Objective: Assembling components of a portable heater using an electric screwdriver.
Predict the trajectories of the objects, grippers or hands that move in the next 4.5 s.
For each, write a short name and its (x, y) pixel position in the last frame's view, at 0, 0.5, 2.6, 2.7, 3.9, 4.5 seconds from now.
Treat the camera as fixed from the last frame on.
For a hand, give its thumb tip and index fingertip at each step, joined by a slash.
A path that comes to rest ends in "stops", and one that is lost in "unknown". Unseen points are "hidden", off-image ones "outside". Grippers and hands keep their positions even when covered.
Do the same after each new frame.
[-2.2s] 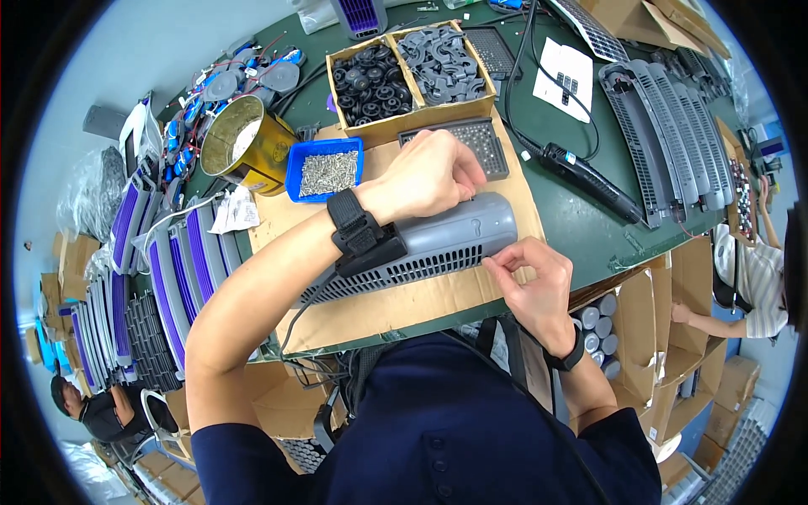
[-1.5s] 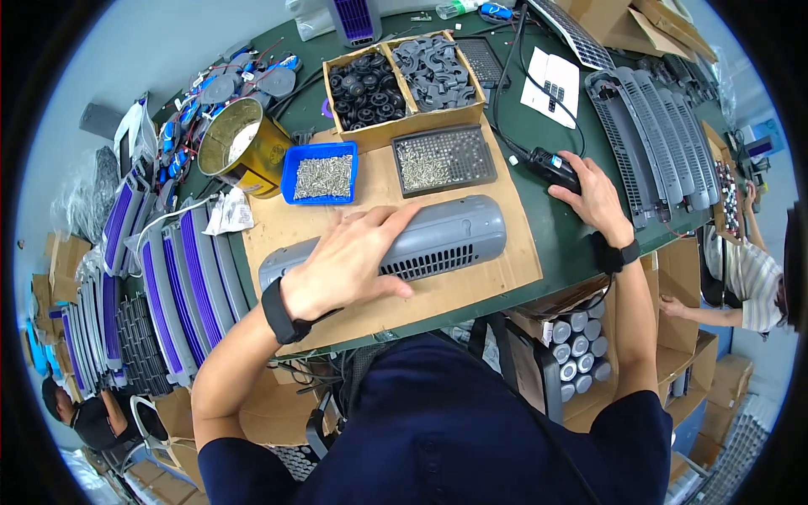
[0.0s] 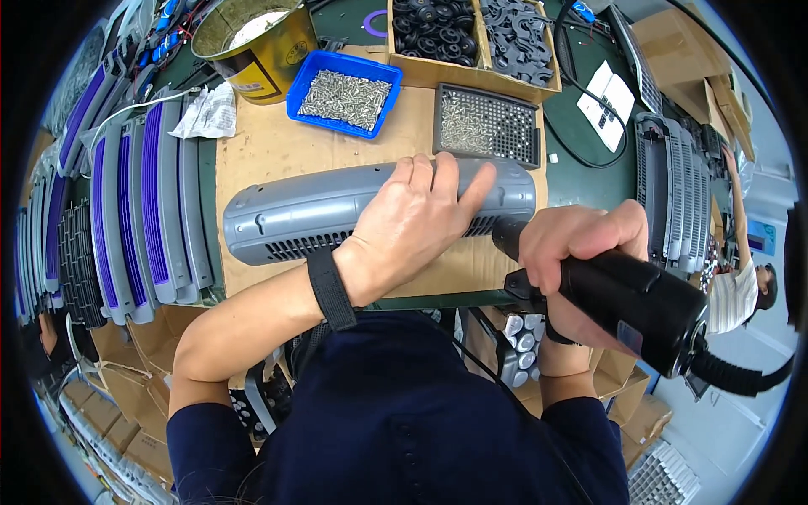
gray heater with purple grille: (379, 208) (377, 211) (365, 210) (364, 210) (322, 225) (318, 222)
black electric screwdriver: (603, 290) (614, 270) (521, 322) (511, 324) (300, 310) (157, 373)
left hand: (438, 207)/(484, 159) (436, 209)/(488, 161) (317, 226)/(357, 163) (316, 222)/(357, 165) (291, 257)/(287, 186) (298, 246)/(294, 194)
right hand: (684, 355)/(607, 216) (675, 331)/(619, 236) (666, 447)/(564, 290) (661, 449)/(543, 285) (556, 498)/(225, 274) (156, 391)/(206, 287)

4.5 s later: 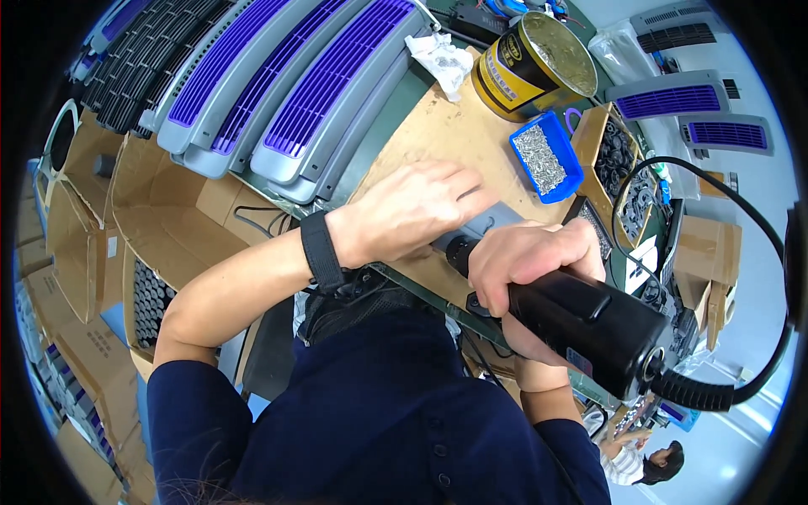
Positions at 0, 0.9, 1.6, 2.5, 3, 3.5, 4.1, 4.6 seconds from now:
gray heater with purple grille: (486, 230) (486, 252) (487, 253) (499, 268) (503, 267) (506, 272) (497, 256) (491, 250)
black electric screwdriver: (558, 307) (655, 293) (652, 311) (636, 272) (638, 287) (636, 278) (615, 146) (602, 179)
left hand: (443, 231)/(486, 196) (483, 286)/(523, 243) (476, 284)/(527, 245) (465, 275)/(497, 239) (481, 257)/(496, 243) (471, 278)/(509, 233) (455, 263)/(461, 148) (448, 267)/(473, 154)
right hand: (574, 327)/(522, 244) (701, 333)/(676, 268) (672, 323)/(648, 302) (689, 335)/(639, 237) (643, 277)/(625, 260) (688, 319)/(622, 255) (712, 198)/(584, 103) (635, 163)/(543, 148)

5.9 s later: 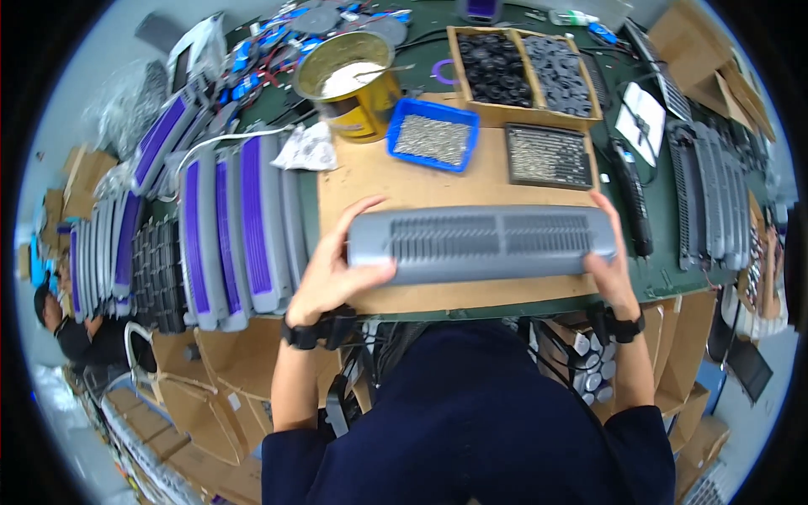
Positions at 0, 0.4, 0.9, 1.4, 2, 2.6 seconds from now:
gray heater with purple grille: (482, 244) (515, 237) (535, 241) (588, 265) (644, 419) (563, 423)
left hand: (395, 264)/(384, 206) (387, 190)/(415, 237) (418, 187)/(440, 230) (507, 246)/(483, 158) (471, 181)/(451, 213) (505, 219)/(468, 243)
right hand: (586, 257)/(596, 196) (625, 232)/(608, 207) (638, 239)/(622, 221) (687, 294)/(671, 265) (653, 431)/(662, 448) (569, 427)/(579, 442)

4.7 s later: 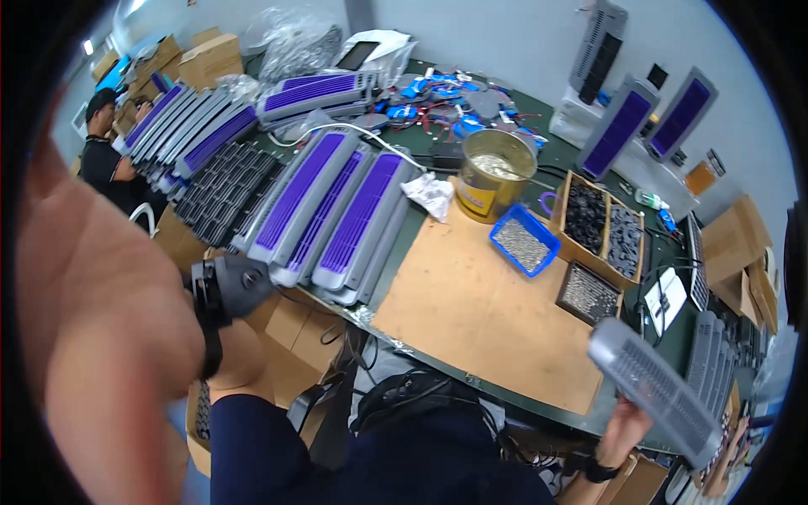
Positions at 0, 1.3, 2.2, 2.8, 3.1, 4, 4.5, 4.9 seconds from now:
gray vented housing half: (654, 389) (551, 338) stops
black cylindrical fan rotor: hidden (247, 183) (520, 325) (524, 324) (524, 326) (520, 323) stops
crumpled white tissue: (429, 194) (429, 194) (429, 194) (429, 194) (429, 194) (460, 190) (488, 223) (484, 233)
right hand: (637, 386)/(642, 376) (534, 352)/(535, 344) (562, 374)/(551, 359) (571, 362)/(548, 354) (571, 360)/(541, 357) (561, 375)/(547, 345) stops

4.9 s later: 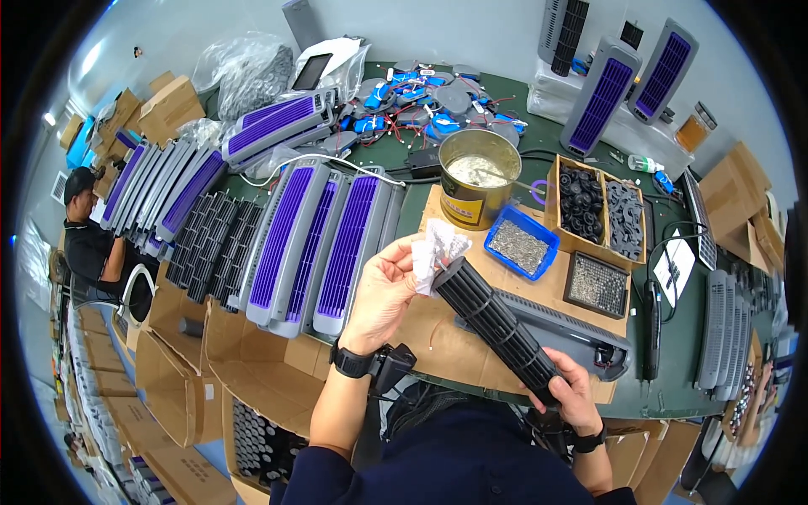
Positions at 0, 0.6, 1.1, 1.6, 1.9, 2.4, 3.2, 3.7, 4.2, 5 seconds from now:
black cylindrical fan rotor: (500, 331) (498, 331) (504, 325) (404, 289) (420, 289) (435, 273) (426, 278) (424, 279) (424, 282) (429, 286)
crumpled white tissue: (437, 251) (442, 253) (415, 205) (419, 189) stops
thin metal applicator stick: (508, 179) (508, 179) (508, 179) (508, 179) (508, 179) (496, 149) (476, 159) (466, 167) (482, 153) (519, 182)
left hand: (425, 267)/(432, 250) (430, 267)/(428, 270) (404, 214)/(403, 205) (357, 237)/(412, 219) (390, 239)/(438, 239) (427, 252)/(437, 245) (415, 256)/(424, 240) (406, 255)/(425, 247) (413, 259)/(424, 243) (426, 273)/(423, 243)
right hand: (555, 380)/(537, 347) (534, 387)/(549, 347) (548, 384)/(543, 346) (524, 325)/(512, 276) (524, 193)/(519, 167) (510, 130)/(503, 143) (473, 153)/(473, 160) (477, 155)/(474, 168) (471, 145)/(468, 155) (570, 161)/(544, 174)

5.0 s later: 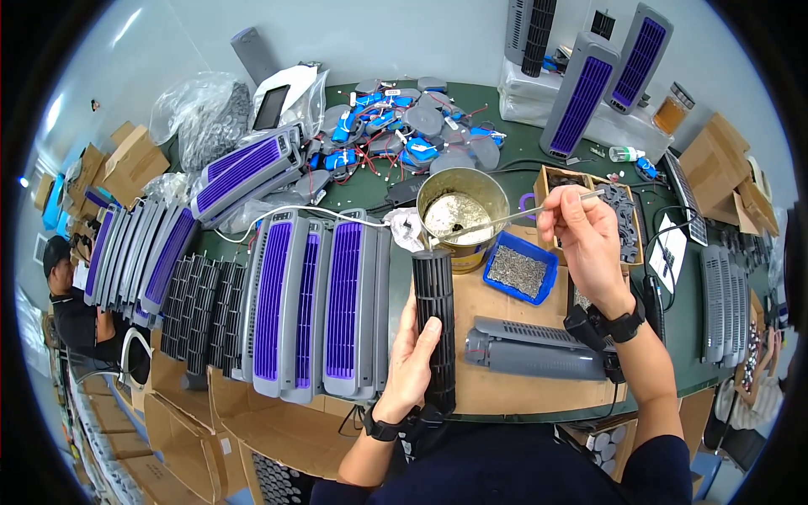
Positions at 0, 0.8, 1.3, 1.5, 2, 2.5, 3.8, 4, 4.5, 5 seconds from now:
gray vented housing half: (543, 351) (543, 351) (543, 351) (543, 351) (543, 351) (543, 351) (535, 362) (534, 362) (530, 356) (524, 351)
black cylindrical fan rotor: (436, 331) (437, 337) (436, 342) (437, 341) (465, 328) (507, 370) (528, 358) (526, 356) (531, 353) (526, 347)
thin metal applicator stick: (518, 216) (529, 230) (533, 214) (493, 225) stops
left hand: (431, 320)/(422, 287) (433, 330)/(420, 292) (423, 328)/(438, 309) (413, 330)/(434, 310) (421, 339)/(431, 292) (532, 386)/(565, 359) (545, 386)/(560, 362) (544, 386)/(562, 365) (496, 329)/(485, 312) (482, 312)/(452, 313)
right hand: (571, 190)/(543, 205) (578, 212)/(547, 226) (583, 202)/(556, 208) (520, 227)/(507, 210) (557, 331)/(549, 295) (562, 404)/(582, 344) (580, 414)/(599, 355) (578, 415)/(598, 355) (583, 413)/(595, 356) (604, 357)/(589, 354)

